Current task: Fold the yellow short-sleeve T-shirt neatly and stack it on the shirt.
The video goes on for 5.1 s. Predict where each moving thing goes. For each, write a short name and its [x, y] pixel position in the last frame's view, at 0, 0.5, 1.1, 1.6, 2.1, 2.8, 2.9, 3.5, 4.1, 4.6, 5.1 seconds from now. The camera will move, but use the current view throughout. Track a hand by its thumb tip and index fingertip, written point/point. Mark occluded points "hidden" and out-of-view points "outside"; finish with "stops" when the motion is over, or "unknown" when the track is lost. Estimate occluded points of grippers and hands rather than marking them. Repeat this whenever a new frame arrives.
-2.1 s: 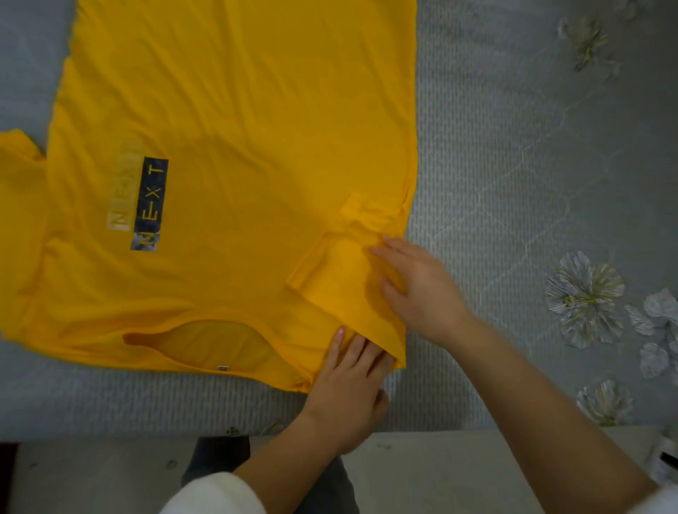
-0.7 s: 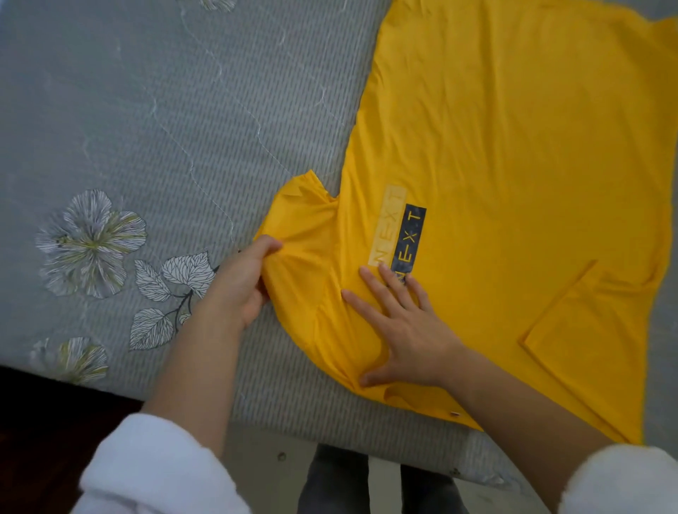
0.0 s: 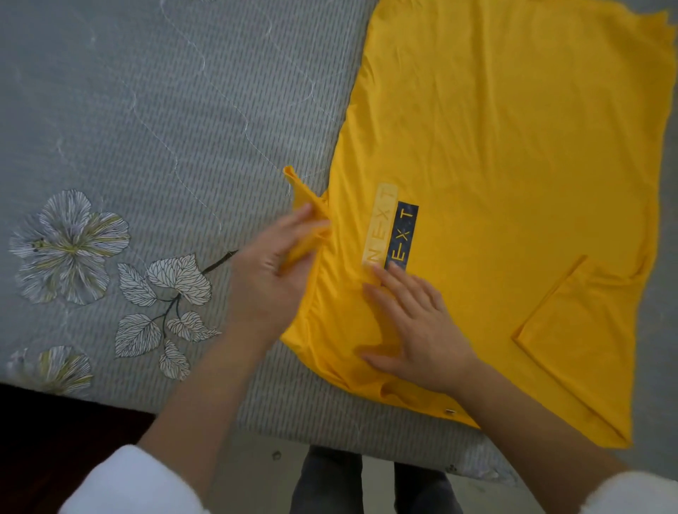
yellow T-shirt: [493, 196] [497, 198] [503, 196] [518, 210] [538, 409] [512, 251] [496, 243] [487, 230] [496, 230] [502, 230] [487, 230]
left hand: [316, 245]/[326, 214] [367, 294]/[359, 237] [363, 425]/[387, 353] [368, 361]/[397, 324] [372, 487]/[385, 504] [389, 156]/[410, 141] [407, 121]/[419, 120] [464, 245]/[461, 206] [631, 364]/[606, 322] [671, 396]/[652, 349] [646, 329]/[641, 296]
right hand: [357, 350]/[362, 280] [405, 349]/[419, 288] [520, 468]/[523, 394] [573, 395]/[550, 352] outside [637, 187]/[647, 199] [634, 160]/[621, 173] [569, 266]/[579, 230] [660, 247]/[653, 243] [654, 212]/[666, 205] [641, 181]/[640, 175]

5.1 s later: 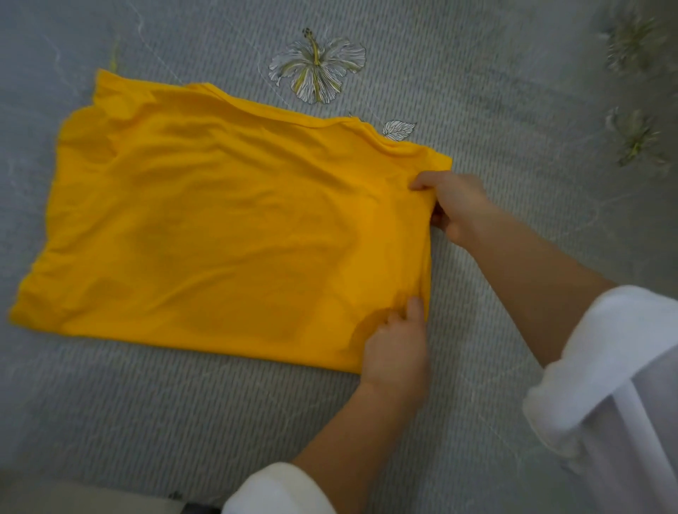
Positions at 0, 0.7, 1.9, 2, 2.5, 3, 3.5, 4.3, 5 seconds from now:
yellow T-shirt: [238, 228] [122, 222] [132, 283] [132, 284] [72, 319] outside hidden hidden outside
left hand: [408, 340]/[411, 305] [89, 289]/[81, 267] [36, 263]/[8, 221] [50, 268]/[15, 225] outside outside unknown
right hand: [407, 185]/[422, 181] [154, 86]/[160, 90] [148, 201]/[128, 117] [141, 214]/[119, 141] [152, 225]/[157, 221] outside unknown

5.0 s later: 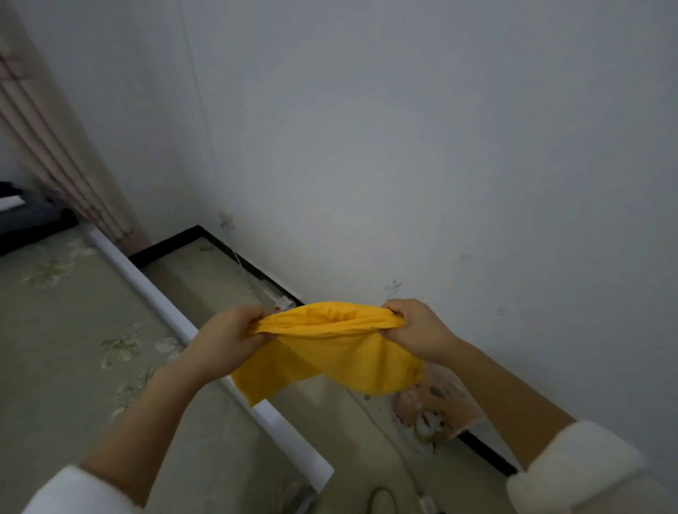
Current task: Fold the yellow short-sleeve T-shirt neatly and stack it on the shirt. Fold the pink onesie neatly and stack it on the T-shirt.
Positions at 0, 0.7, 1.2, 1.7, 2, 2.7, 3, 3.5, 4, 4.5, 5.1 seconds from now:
yellow T-shirt: [328, 341] [284, 200] [180, 144] [76, 114] [6, 122] outside outside outside stops
left hand: [272, 330]/[276, 323] [240, 199]/[239, 198] [137, 147]/[135, 145] [31, 125]/[24, 122] outside outside outside outside outside outside [39, 248]/[22, 264]
right hand: [381, 327]/[382, 331] [314, 182]/[310, 182] [203, 132]/[202, 131] [96, 105]/[95, 101] [33, 113]/[26, 109] outside outside outside outside outside [46, 233]/[11, 240]

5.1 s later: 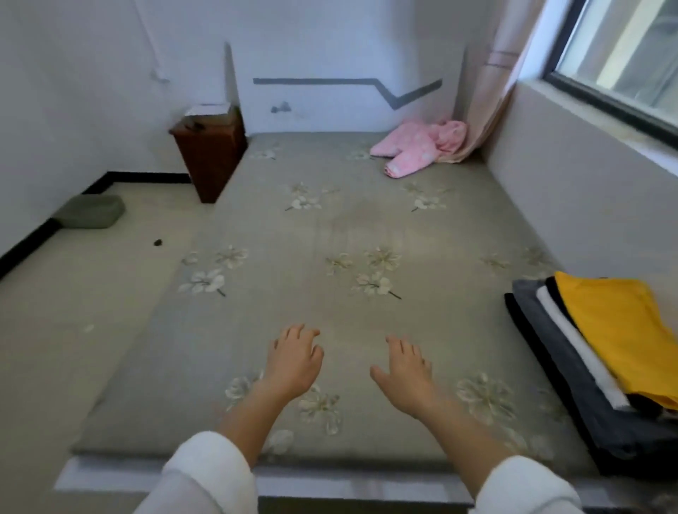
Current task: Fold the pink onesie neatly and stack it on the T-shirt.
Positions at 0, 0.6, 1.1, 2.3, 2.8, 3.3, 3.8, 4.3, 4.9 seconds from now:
left hand: [317, 341]/[316, 327] [7, 352]/[18, 337] outside [95, 169]/[110, 167] [172, 132]/[181, 131] [213, 111]/[221, 111] [271, 110]/[278, 111] [314, 137]/[320, 137] [330, 148]/[338, 148]
right hand: [371, 362]/[387, 337] [79, 356]/[108, 324] [18, 309]/[46, 286] [120, 193]/[141, 187] [190, 146]/[207, 143] [226, 122]/[240, 122] [281, 125]/[292, 126] [316, 143]/[325, 146] [355, 155]/[364, 153]

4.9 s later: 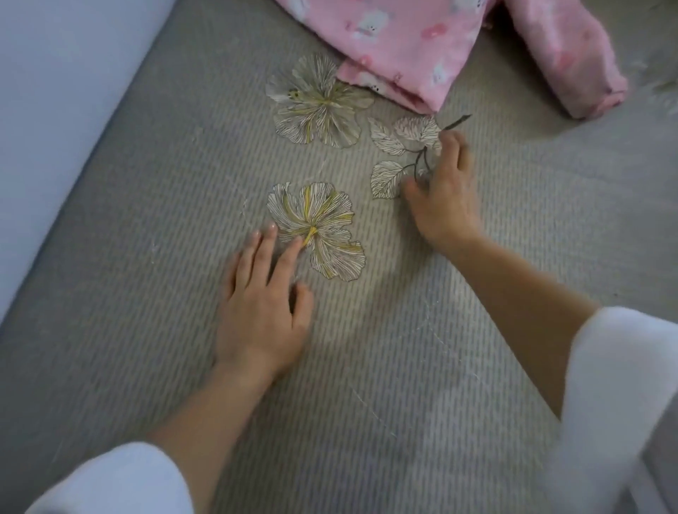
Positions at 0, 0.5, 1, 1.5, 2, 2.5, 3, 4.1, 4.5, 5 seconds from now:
pink hooded onesie: [418, 37] [402, 31] [412, 159] [504, 450] outside outside outside outside outside [542, 485]
left hand: [302, 281]/[294, 235] [301, 285]/[297, 239] [316, 355]/[298, 269] outside outside outside unknown
right hand: [408, 175]/[442, 131] [421, 131]/[411, 116] [458, 339]/[456, 323] outside outside outside unknown

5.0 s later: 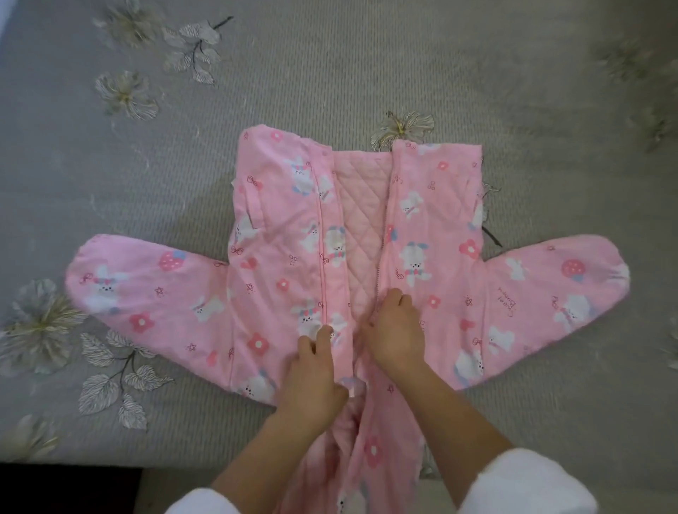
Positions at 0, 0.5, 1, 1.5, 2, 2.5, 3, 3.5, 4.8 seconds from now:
pink hooded onesie: [358, 276] [352, 286] [352, 277] [352, 277] [354, 270] [362, 197] [359, 194] [359, 194] [366, 233]
left hand: [342, 378]/[329, 325] [334, 361]/[336, 325] [343, 287]/[330, 238] [335, 210]/[318, 168] [264, 166]/[243, 164] [300, 129]/[279, 95] [339, 245]/[339, 212] [276, 336]/[301, 290] [388, 231]/[383, 192]
right hand: [369, 309]/[385, 302] [371, 330]/[365, 309] [366, 303]/[374, 245] [372, 226]/[387, 188] [440, 180]/[451, 174] [434, 152]/[454, 131] [380, 248]/[380, 215] [380, 411]/[343, 362] [393, 236]/[393, 205]

